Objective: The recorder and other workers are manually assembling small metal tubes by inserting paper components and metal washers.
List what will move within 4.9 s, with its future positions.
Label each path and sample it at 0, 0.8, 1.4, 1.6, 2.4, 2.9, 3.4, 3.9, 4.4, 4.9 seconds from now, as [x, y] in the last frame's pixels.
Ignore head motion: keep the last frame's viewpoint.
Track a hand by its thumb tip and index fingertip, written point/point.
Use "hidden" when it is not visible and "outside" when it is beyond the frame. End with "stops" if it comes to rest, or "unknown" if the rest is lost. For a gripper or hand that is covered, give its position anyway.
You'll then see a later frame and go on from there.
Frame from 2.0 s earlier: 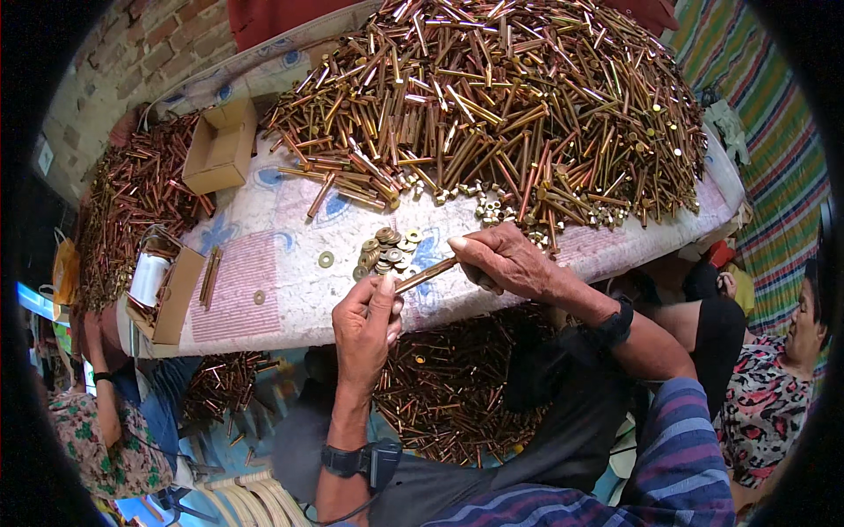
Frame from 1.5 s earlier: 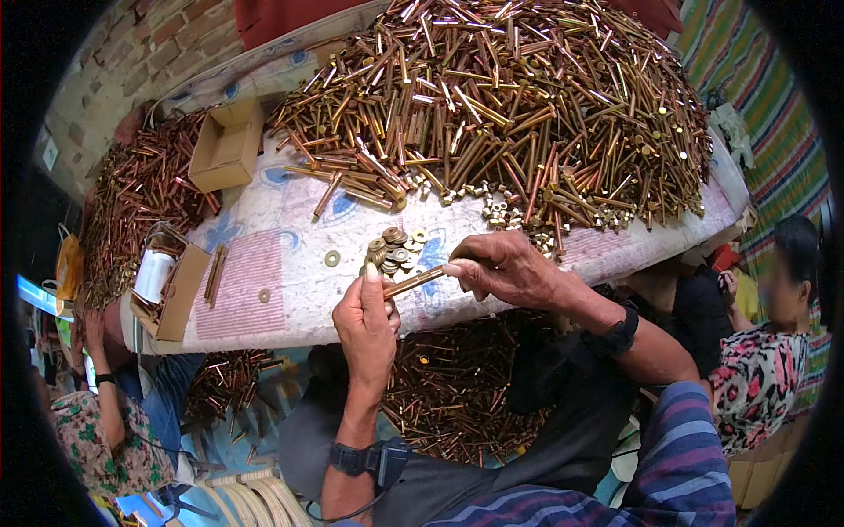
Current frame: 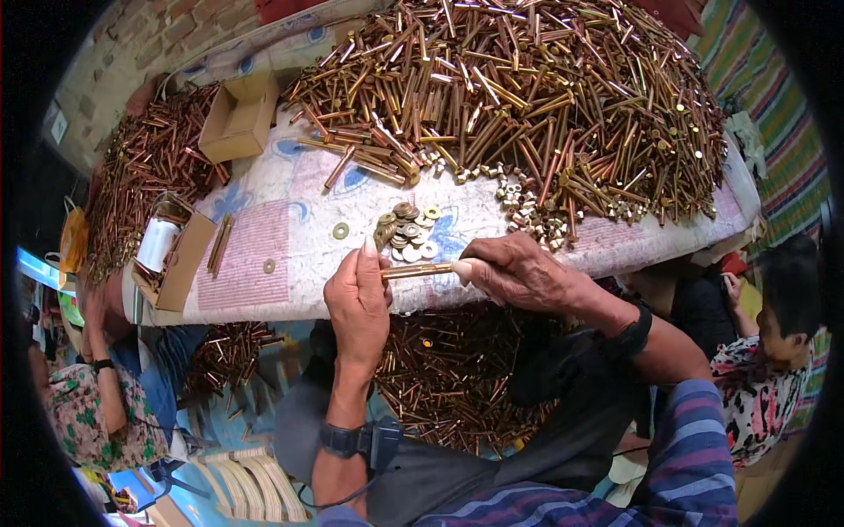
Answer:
brass-colored sleeved anchor bolt: [417, 270] [434, 267] [463, 271] [464, 274] [481, 288] [480, 337] [485, 402] [477, 426] [435, 380] [426, 372]
left hand: [367, 247]/[386, 273] [391, 253]/[406, 276] [451, 294]/[462, 305] [457, 292]/[467, 306] [463, 307]/[472, 333] [458, 358]/[474, 383] [463, 416]/[473, 434] [459, 452]/[472, 468] [430, 403]/[448, 417] [430, 393]/[441, 404]
right hand: [462, 272]/[485, 271] [475, 249]/[487, 274] [492, 229]/[474, 240] [482, 238]/[474, 241] [502, 252]/[487, 254] [513, 306]/[480, 292] [523, 378]/[504, 357] [546, 396]/[522, 377] [539, 230]/[537, 224] [525, 242]/[540, 232]

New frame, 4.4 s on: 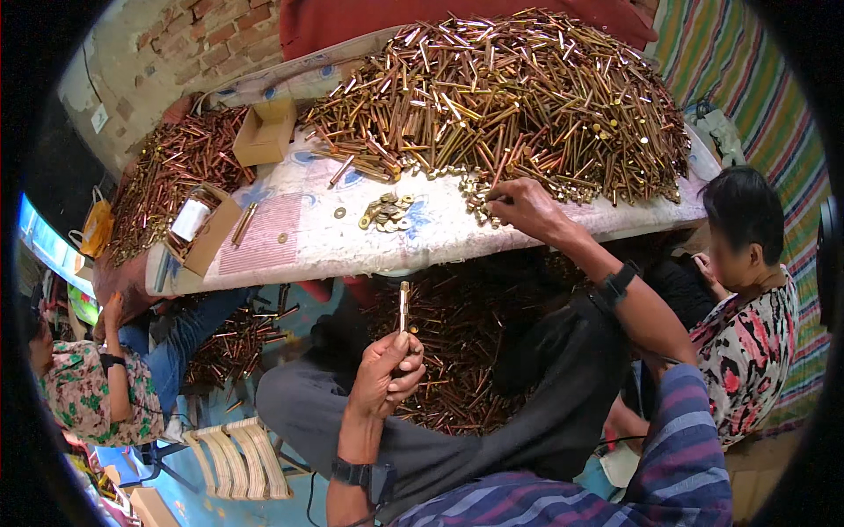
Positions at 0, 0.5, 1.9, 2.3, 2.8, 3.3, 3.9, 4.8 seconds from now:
brass-colored sleeved anchor bolt: [404, 312] [400, 317] [449, 332] [456, 332] [441, 340] [434, 349] [442, 349] [441, 337]
left hand: [400, 334]/[415, 348] [404, 336]/[413, 348] [448, 357]/[448, 370] [453, 356]/[451, 371] [429, 363]/[432, 370] [420, 372]/[417, 375] [429, 371]/[426, 373] [427, 354]/[425, 352]
right hand: [491, 205]/[492, 203] [485, 222]/[499, 214] [478, 314]/[466, 294] [489, 314]/[476, 290] [477, 321]/[462, 306] [462, 328]/[479, 321] [462, 333]/[477, 322] [477, 327]/[483, 316]

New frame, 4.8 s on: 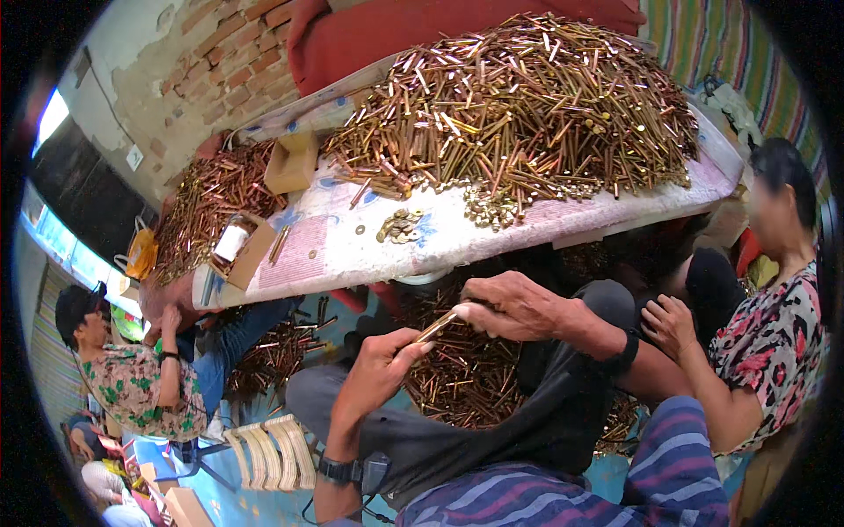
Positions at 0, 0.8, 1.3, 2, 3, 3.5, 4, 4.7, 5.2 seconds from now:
brass-colored sleeved anchor bolt: [435, 328] [441, 312] [422, 304] [420, 293] [408, 332] [406, 331] hidden hidden hidden
left hand: [424, 343]/[425, 342] [426, 335]/[422, 335] [407, 325]/[402, 332] [408, 312]/[399, 313] [393, 351]/[399, 344] [390, 354]/[382, 333] [154, 400]/[146, 378] [194, 384]/[193, 360] [211, 390]/[216, 368]
right hand: [462, 317]/[474, 309] [463, 284]/[489, 292] [440, 275]/[464, 297] [435, 264]/[461, 291] [416, 305]/[448, 335] [424, 302]/[453, 335] [449, 314]/[473, 330] [464, 319]/[486, 331] [464, 323]/[486, 334]

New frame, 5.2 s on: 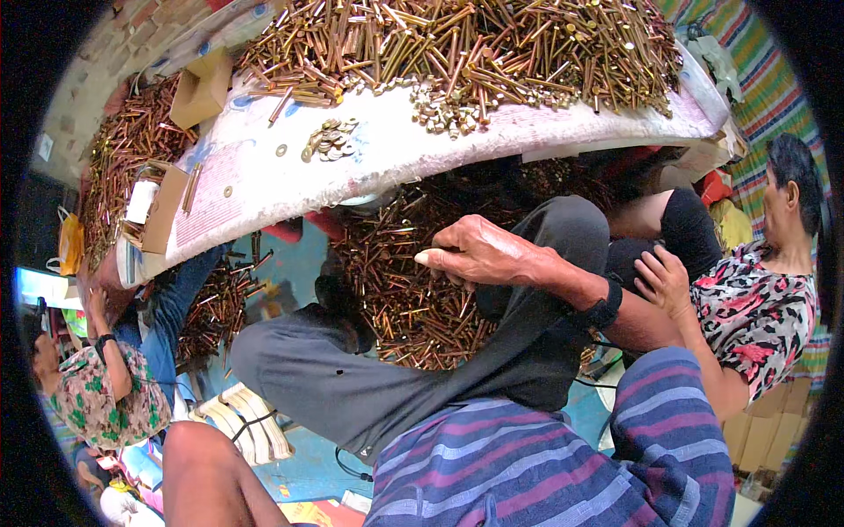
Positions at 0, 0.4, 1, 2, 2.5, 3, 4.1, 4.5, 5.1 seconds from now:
left hand: [136, 451]/[127, 426] [153, 464]/[153, 447] [181, 482]/[201, 479] [172, 526]/[216, 524] [208, 389]/[223, 378] [233, 386]/[247, 381] [256, 389]/[267, 389] [265, 399]/[276, 400] [323, 439]/[328, 456]
right hand: [422, 259]/[449, 268] [425, 257]/[458, 266] [422, 264]/[449, 268] [605, 359]/[610, 378] [569, 362]/[570, 364] [560, 309]/[561, 305] [619, 151]/[630, 137] [660, 181]/[649, 163] [592, 239]/[575, 216]

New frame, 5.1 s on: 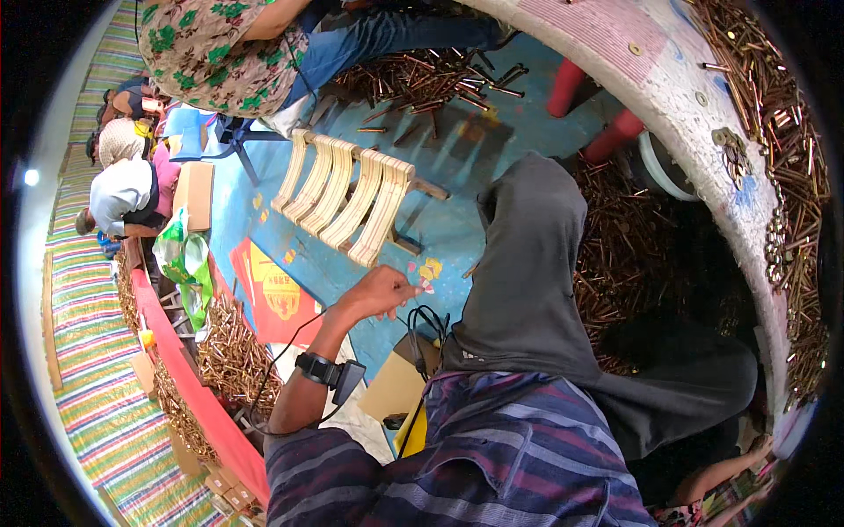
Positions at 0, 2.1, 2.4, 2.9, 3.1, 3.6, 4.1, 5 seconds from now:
long brass-colored bolt: hidden hidden hidden hidden hidden [765, 154] [747, 123] [732, 124]
flat metal washer: hidden hidden hidden hidden hidden [734, 135] [755, 145] hidden
left hand: [422, 292]/[402, 305] [520, 171]/[526, 164] [777, 147]/[763, 160] [753, 135]/[743, 143] [743, 143]/[734, 151] [730, 132]/[721, 141] [762, 153]/[747, 172] [733, 150]/[726, 158]
right hand: [722, 417]/[729, 390] [636, 455]/[622, 458] [749, 307]/[737, 305] [761, 175]/[769, 173] [759, 162]/[766, 170] [767, 173]/[767, 191] [759, 166]/[746, 171] [757, 169]/[756, 179]

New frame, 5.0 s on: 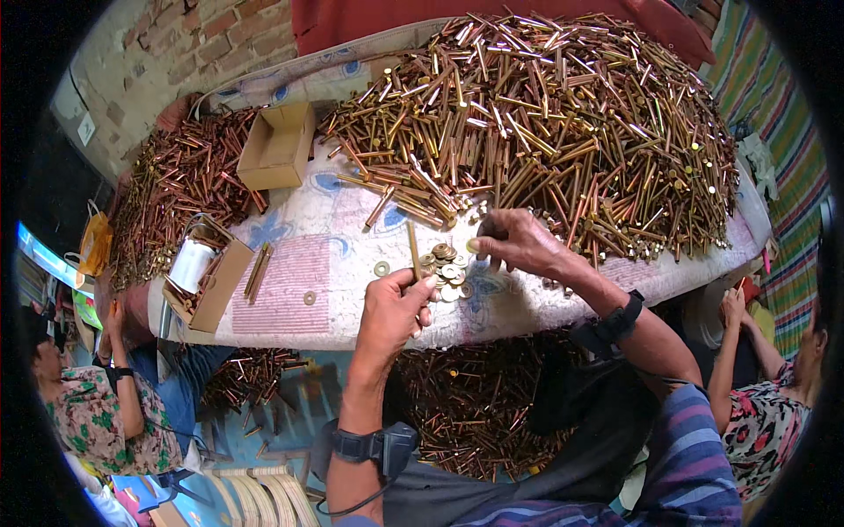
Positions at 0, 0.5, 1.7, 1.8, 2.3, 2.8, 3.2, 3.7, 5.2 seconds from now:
long brass-colored bolt: [415, 254] [440, 267] [430, 258] [434, 262] [437, 266] [453, 283] [448, 293] [450, 275] [454, 279]
copper-colored metal sleeve tube: hidden hidden [475, 203] [478, 218] [484, 231] [477, 265] [453, 289] [450, 275] [454, 279]
left hand: [433, 278]/[437, 286] [440, 290]/[434, 295] [428, 287]/[429, 298] [430, 286]/[432, 296] [424, 288]/[423, 292] [443, 297]/[442, 286] [446, 300]/[447, 288] [434, 294]/[435, 286] [436, 298]/[438, 288]
right hand: [472, 248]/[486, 245] [458, 232]/[452, 241] [499, 196]/[496, 203] [512, 204]/[506, 212] [515, 212]/[510, 221] [493, 237]/[515, 261] [469, 269]/[492, 287] [514, 246]/[517, 238] [497, 251]/[499, 250]

